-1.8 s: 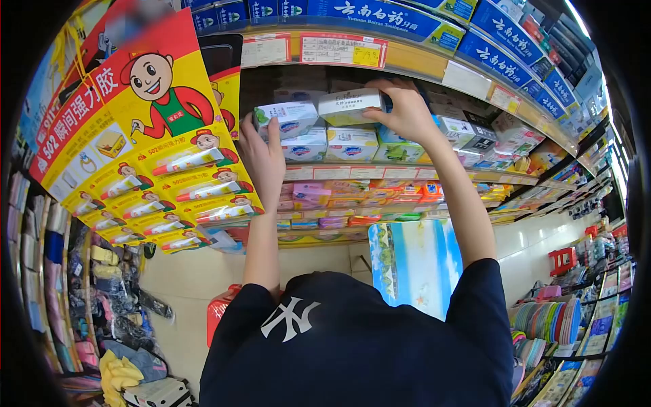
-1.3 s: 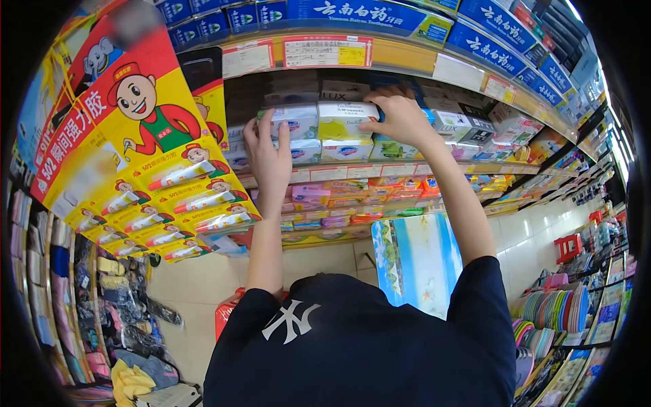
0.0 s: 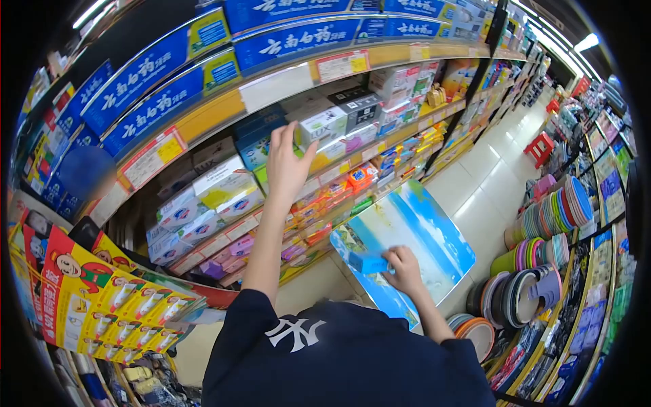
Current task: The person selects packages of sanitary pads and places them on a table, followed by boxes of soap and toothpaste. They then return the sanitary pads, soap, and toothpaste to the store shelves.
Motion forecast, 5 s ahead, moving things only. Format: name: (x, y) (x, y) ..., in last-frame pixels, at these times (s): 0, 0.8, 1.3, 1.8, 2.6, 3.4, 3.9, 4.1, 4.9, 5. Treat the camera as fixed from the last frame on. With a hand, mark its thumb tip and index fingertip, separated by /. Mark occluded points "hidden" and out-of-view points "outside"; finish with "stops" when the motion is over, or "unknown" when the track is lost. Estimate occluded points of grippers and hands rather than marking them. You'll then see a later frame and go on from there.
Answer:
blue soap box: (368, 261) (404, 339) (400, 306) (407, 292) stops
small white and pale green LUX soap box: (323, 125) (339, 159) (367, 278) (393, 274) stops
left hand: (315, 144)/(296, 128) (343, 179)/(325, 160) (367, 279)/(364, 268) (391, 271)/(391, 265) (337, 294)/(336, 292) (343, 290)/(343, 288) (332, 296)/(332, 295) (345, 291)/(345, 290) (338, 291)/(338, 290) (339, 291)/(339, 291)
right hand: (385, 271)/(386, 256) (399, 344)/(409, 344) (396, 315)/(406, 311) (411, 299)/(416, 293) (386, 361)/(385, 361) (400, 342)/(398, 339) (393, 346)/(393, 344) (392, 341)/(392, 339) stops

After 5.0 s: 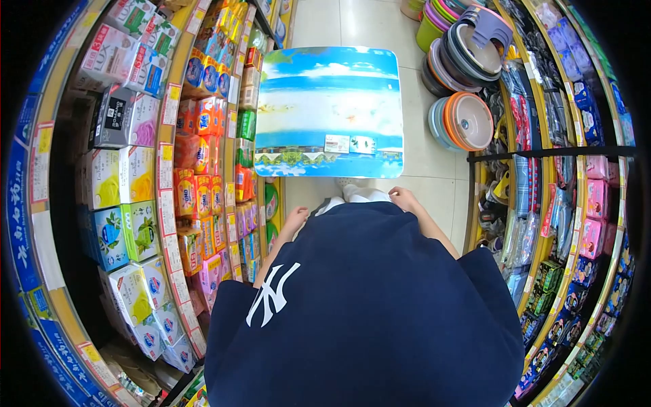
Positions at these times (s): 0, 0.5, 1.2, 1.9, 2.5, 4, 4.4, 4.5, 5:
blue soap box: (363, 144) (363, 144) (363, 144) (361, 146) (369, 164) (116, 244) stops
small white and pale green LUX soap box: (338, 143) (338, 143) (338, 143) (337, 142) (314, 158) (215, 241) (169, 222) (127, 202) (100, 188)
left hand: (307, 210)/(307, 208) (308, 211)/(309, 208) (309, 216)/(309, 216) (329, 136)/(326, 143) (304, 150)/(300, 152) (211, 266)/(208, 255) (174, 248)/(165, 237) (172, 243)/(162, 231) (200, 238)/(192, 227)
right hand: (391, 196)/(390, 193) (393, 199)/(393, 195) (393, 195)/(392, 190) (373, 136)/(379, 149) (369, 156)/(369, 158) (103, 232)/(99, 215) (165, 228)/(142, 230) (127, 202)/(104, 204) (102, 182)/(80, 186)

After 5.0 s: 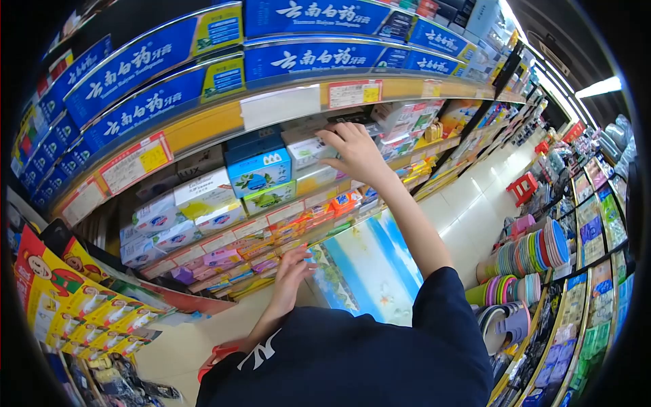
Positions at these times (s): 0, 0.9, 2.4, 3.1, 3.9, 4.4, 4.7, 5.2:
pink LUX soap three-pack: (399, 117) (408, 122) (289, 282) (345, 302) (360, 311) (348, 306) (363, 304) (363, 305)
green and white LUX soap three-pack: (425, 111) hidden (465, 151) (379, 327) (378, 322) stops
left hand: (303, 263)/(305, 250) (320, 265)/(325, 256) (271, 288)/(286, 279) (350, 299)/(347, 304) (361, 307)/(357, 304) (343, 297)/(343, 297) (361, 297)/(357, 298) (311, 317)/(315, 312)
right hand: (328, 159)/(323, 135) (405, 121)/(438, 109) (458, 159)/(486, 158) (378, 325)/(394, 331) (374, 319)/(393, 325) (374, 320)/(388, 321) (377, 319)/(386, 321) (377, 349)/(381, 348)

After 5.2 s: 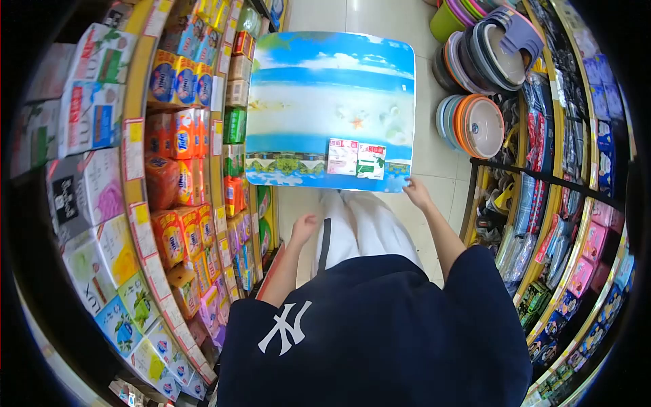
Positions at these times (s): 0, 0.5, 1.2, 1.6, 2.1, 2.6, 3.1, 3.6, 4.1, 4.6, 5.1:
pink LUX soap three-pack: (343, 157) (343, 157) (343, 157) (343, 157) (343, 157) (343, 157) (343, 157) (343, 157) (345, 160) (333, 139) (232, 261)
green and white LUX soap three-pack: (371, 161) (371, 161) (371, 161) (371, 161) (371, 161) (371, 161) (371, 161) (370, 160) (371, 162) (374, 134) (153, 23)
left hand: (315, 225)/(314, 215) (301, 231)/(301, 232) (312, 222)/(315, 217) (310, 222)/(311, 217) (303, 227)/(305, 223) (309, 225)/(311, 222) (315, 175)/(311, 177) (331, 140)/(336, 151) (331, 143)/(333, 148) (310, 138)/(309, 129) (206, 282)/(214, 255)
right hand: (403, 188)/(405, 179) (405, 258)/(413, 248) (423, 234)/(424, 227) (407, 242)/(407, 235) (405, 228)/(405, 222) (401, 237)/(400, 231) (400, 186)/(397, 188) (390, 136)/(378, 149) (384, 145)/(381, 144) (392, 127)/(391, 114) outside

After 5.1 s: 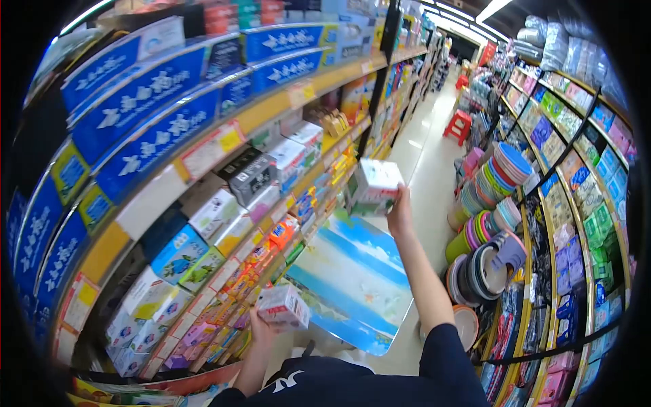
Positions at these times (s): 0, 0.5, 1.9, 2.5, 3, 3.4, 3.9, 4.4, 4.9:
pink LUX soap three-pack: (283, 307) (269, 343) (306, 138) (297, 137) (296, 135) (292, 132) stops
green and white LUX soap three-pack: (373, 187) (326, 116) (316, 116) stops
gold wrapped soap bar: hidden hidden hidden (334, 124) (334, 124) (334, 124) (334, 124) (344, 122) (350, 183)
left hand: (256, 305)/(273, 296) (244, 349)/(255, 336) (317, 172)/(276, 132) (314, 166)/(279, 135) (318, 162)/(279, 140) (319, 159)/(285, 140) (330, 212)/(319, 194) (329, 211)/(324, 199) (347, 189)/(345, 166)
right hand: (402, 185)/(391, 177) (342, 98)/(336, 100) (324, 152)/(326, 122) (322, 148)/(322, 119) (318, 149)/(317, 124) (308, 136)/(315, 113) (334, 126)/(351, 106) (344, 126)/(351, 114) (351, 174)/(349, 169)

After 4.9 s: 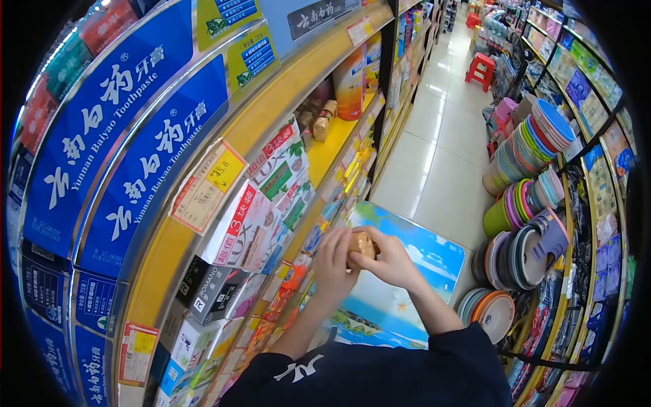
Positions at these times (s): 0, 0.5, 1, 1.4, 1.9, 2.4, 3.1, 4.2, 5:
gold wrapped soap bar: (359, 247) (334, 270) (320, 286) (320, 290) (328, 290) (342, 275) (368, 310) (378, 307) (378, 309)
dark gray Romano soap box: hidden hidden hidden hidden (325, 140) (433, 211) (407, 329) (394, 314) (395, 315)
left hand: (356, 257)/(347, 231) (335, 302)/(340, 237) (323, 323)/(322, 247) (318, 326)/(327, 251) (324, 325)/(339, 248) (327, 274)/(354, 246) (369, 306)/(364, 304) (376, 306)/(375, 295) (317, 362)/(313, 360)
right hand: (357, 253)/(354, 233) (311, 154)/(304, 138) (315, 150)/(301, 124) (319, 144)/(311, 129) (348, 140)/(339, 117) (443, 230)/(461, 214) (412, 328)/(419, 330) (402, 312)/(405, 309) outside

